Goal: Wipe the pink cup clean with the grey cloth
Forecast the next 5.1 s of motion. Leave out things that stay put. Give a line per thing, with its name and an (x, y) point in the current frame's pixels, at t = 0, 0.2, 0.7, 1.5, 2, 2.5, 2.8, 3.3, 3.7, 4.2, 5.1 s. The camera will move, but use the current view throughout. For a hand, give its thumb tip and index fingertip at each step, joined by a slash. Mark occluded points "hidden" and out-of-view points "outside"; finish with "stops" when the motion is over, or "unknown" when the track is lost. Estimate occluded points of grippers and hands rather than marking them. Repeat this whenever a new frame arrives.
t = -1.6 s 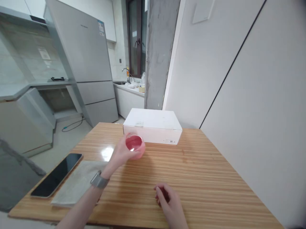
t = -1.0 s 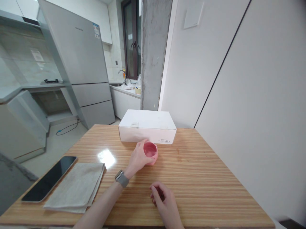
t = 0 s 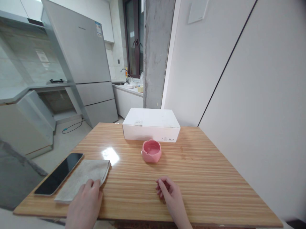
grey cloth: (85, 179) (96, 181) (150, 190) (189, 164) (169, 140) (164, 139) (156, 142) (153, 144) (155, 146) (157, 153) (154, 152)
left hand: (95, 190)/(99, 189) (106, 185)/(113, 179) unknown
right hand: (159, 179)/(157, 184) (162, 179)/(157, 181) (164, 182)/(152, 192) (194, 162)/(195, 158) (171, 139)/(171, 137) (165, 144)/(162, 137) (159, 155)/(155, 143) (158, 156)/(150, 147) (155, 157)/(154, 161) (157, 165)/(160, 169) (154, 165)/(156, 169)

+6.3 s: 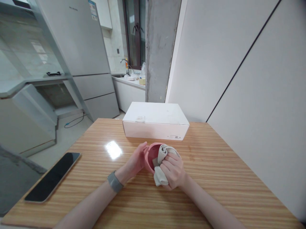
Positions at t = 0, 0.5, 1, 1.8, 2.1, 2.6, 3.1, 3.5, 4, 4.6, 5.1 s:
pink faceted cup: (155, 158) (151, 166) (155, 157) (151, 168) (156, 154) (153, 163) (153, 152) (154, 153) (155, 150) (155, 154) (159, 151)
grey cloth: (162, 164) (159, 169) (163, 161) (160, 171) (163, 158) (162, 168) (158, 154) (162, 152) (162, 153) (163, 153) (169, 149)
left hand: (148, 143)/(158, 150) (151, 152)/(155, 154) (151, 149)/(158, 149) (151, 157)/(152, 160) (153, 155)/(152, 155) (151, 149)/(159, 152) (148, 145)/(154, 143) (149, 145)/(159, 143) (151, 151)/(157, 145) (150, 147)/(158, 146) (163, 165)/(165, 149)
right hand: (159, 174)/(162, 177) (156, 182)/(160, 182) (162, 170)/(164, 174) (159, 183)/(161, 184) (162, 166)/(164, 171) (161, 178)/(164, 181) (153, 165)/(148, 163) (158, 159)/(152, 160) (157, 166)/(150, 153) (159, 162)/(153, 160) (165, 157)/(158, 155)

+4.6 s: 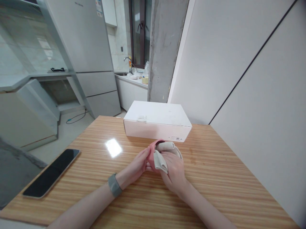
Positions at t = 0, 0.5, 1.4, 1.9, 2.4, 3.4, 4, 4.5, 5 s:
grey cloth: (164, 155) (171, 152) (170, 153) (169, 155) (168, 159) stops
left hand: (151, 147)/(159, 147) (164, 168)/(166, 151) (158, 157)/(162, 152) (155, 153)/(161, 153) (157, 156)/(163, 150) (164, 171)/(167, 153) (149, 148)/(160, 152) (163, 172)/(168, 155) (155, 155)/(162, 156)
right hand: (160, 164)/(153, 162) (166, 159)/(158, 157) (165, 162)/(158, 161) (164, 167)/(156, 157) (164, 170)/(157, 159) (169, 170)/(159, 164) (165, 175)/(156, 167) (166, 169)/(160, 164) (166, 171)/(160, 168)

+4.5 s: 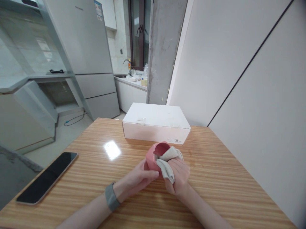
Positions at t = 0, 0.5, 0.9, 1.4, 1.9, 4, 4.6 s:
pink faceted cup: (156, 158) (157, 162) (157, 160) (157, 161) (158, 164) (159, 165) (157, 160)
grey cloth: (168, 162) (167, 162) (166, 165) hidden hidden (172, 150) (170, 149)
left hand: (162, 176)/(167, 158) (153, 158)/(161, 159) (153, 159)/(164, 155) (151, 154)/(160, 152) (147, 150)/(163, 158) (147, 154)/(155, 151) (149, 154)/(153, 147)

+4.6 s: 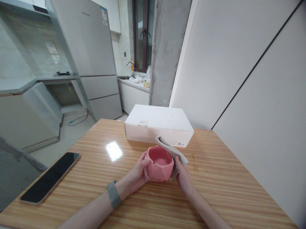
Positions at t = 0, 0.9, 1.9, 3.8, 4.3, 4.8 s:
left hand: (151, 157)/(155, 149) (153, 164)/(158, 152) (149, 155)/(154, 146) (152, 159)/(156, 149) (155, 167)/(153, 145) (147, 151)/(151, 144)

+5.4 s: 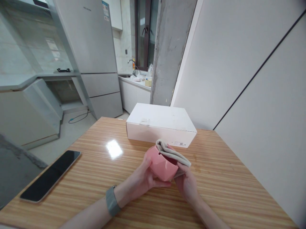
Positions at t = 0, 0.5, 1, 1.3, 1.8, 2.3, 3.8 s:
pink faceted cup: (162, 164) (161, 163) (157, 159) (159, 162) (159, 160) (158, 159) (149, 153)
left hand: (152, 157)/(163, 153) (149, 153)/(162, 153) (150, 156)/(150, 147) (155, 161)/(155, 148) (148, 151)/(158, 150) (156, 160)/(148, 143) (148, 154)/(139, 146)
right hand: (176, 160)/(170, 148) (178, 154)/(169, 148) (178, 156)/(167, 151) (177, 155)/(165, 150) (179, 154)/(167, 149) (177, 156)/(168, 150) (175, 159)/(166, 155)

